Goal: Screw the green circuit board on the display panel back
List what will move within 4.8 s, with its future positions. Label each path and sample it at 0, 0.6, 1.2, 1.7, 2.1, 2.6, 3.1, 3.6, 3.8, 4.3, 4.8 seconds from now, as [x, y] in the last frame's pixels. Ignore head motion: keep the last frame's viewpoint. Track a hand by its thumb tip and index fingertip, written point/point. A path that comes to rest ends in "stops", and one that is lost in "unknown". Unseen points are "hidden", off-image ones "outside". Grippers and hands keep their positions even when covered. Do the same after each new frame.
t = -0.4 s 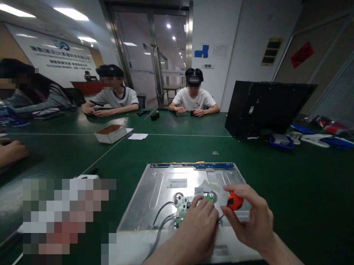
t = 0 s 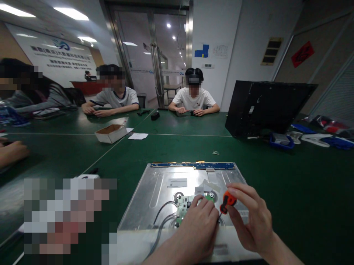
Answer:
left hand: [216, 228]/[220, 219] [217, 227]/[218, 222] [216, 229]/[220, 220] [217, 228]/[221, 219] [216, 228]/[219, 220] [217, 230]/[219, 221] [215, 232]/[219, 220] [217, 231]/[220, 221] [216, 231]/[219, 222] [215, 233]/[219, 220] [215, 235]/[218, 219]

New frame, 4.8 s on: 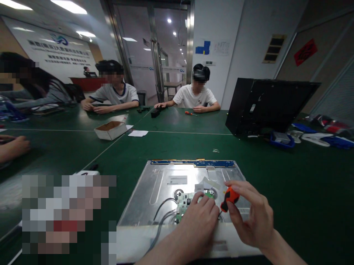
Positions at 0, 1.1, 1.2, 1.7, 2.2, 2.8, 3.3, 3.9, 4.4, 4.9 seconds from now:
left hand: [214, 231]/[217, 216] [214, 227]/[217, 216] [212, 226]/[217, 216] [213, 231]/[218, 216] [212, 230]/[218, 217] [214, 229]/[218, 216] [214, 230]/[219, 214] [219, 220]/[220, 213] stops

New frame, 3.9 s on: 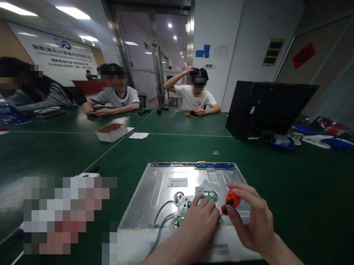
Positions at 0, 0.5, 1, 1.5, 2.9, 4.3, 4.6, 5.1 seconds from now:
left hand: [220, 223]/[221, 216] [218, 222]/[220, 217] [218, 222]/[218, 217] [217, 225]/[218, 218] [217, 231]/[220, 217] [217, 231]/[220, 219] [219, 223]/[220, 217] [218, 224]/[222, 217]

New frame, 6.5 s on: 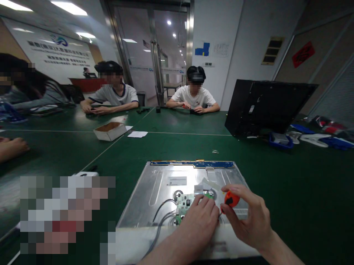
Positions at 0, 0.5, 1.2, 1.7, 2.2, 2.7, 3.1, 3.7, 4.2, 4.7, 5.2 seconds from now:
orange and black screwdriver: [228, 202] [230, 201] [229, 201] [238, 207] [235, 201] [233, 203] [231, 201] stops
left hand: [217, 218]/[217, 214] [216, 217]/[217, 213] [217, 221]/[218, 214] [223, 232]/[216, 215] [217, 226]/[219, 219] [218, 220]/[219, 215] [215, 224]/[220, 218] [216, 230]/[219, 221] [214, 227]/[220, 218] [217, 230]/[218, 219] [215, 230]/[219, 219]
right hand: [226, 204]/[230, 192] [228, 205]/[231, 193] [228, 204]/[229, 192] [237, 209]/[252, 189] [232, 204]/[238, 187] [232, 206]/[238, 194] [229, 204]/[235, 192] [229, 206]/[227, 189] [224, 204]/[226, 192] [228, 204]/[227, 190] [224, 202]/[226, 188]

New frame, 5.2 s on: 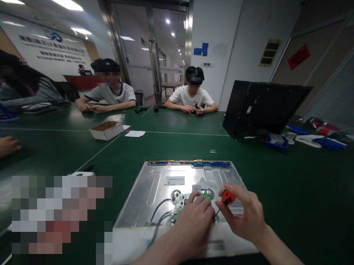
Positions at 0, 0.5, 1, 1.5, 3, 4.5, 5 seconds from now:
orange and black screwdriver: [226, 199] [235, 204] [249, 186] [226, 210] [290, 197] [291, 207] [281, 194]
silver display panel with green circuit board: [185, 200] [185, 200] [185, 200] [190, 206] [259, 188] [259, 188] [262, 189]
left hand: [213, 229]/[216, 218] [210, 229]/[216, 219] [203, 208]/[207, 197] [128, 229]/[132, 205] [232, 227]/[225, 198] [230, 227]/[226, 198] [233, 224]/[227, 196]
right hand: [221, 202]/[223, 188] [226, 201]/[233, 188] [241, 184]/[237, 176] [225, 211]/[218, 205] [283, 196]/[280, 192] [285, 205]/[280, 198] unknown

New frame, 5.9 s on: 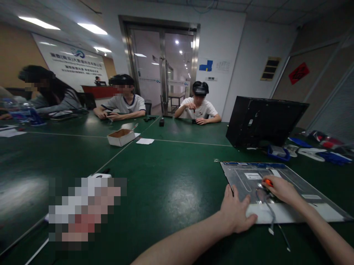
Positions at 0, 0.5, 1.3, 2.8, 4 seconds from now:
orange and black screwdriver: [267, 183] [273, 188] [283, 197] [300, 199] [214, 208]
silver display panel with green circuit board: [272, 188] [278, 188] [282, 189] [318, 186] [192, 208]
left hand: [260, 218]/[250, 196] [268, 237]/[254, 197] [269, 230]/[250, 196] [238, 251]/[237, 234] [173, 190]/[179, 188]

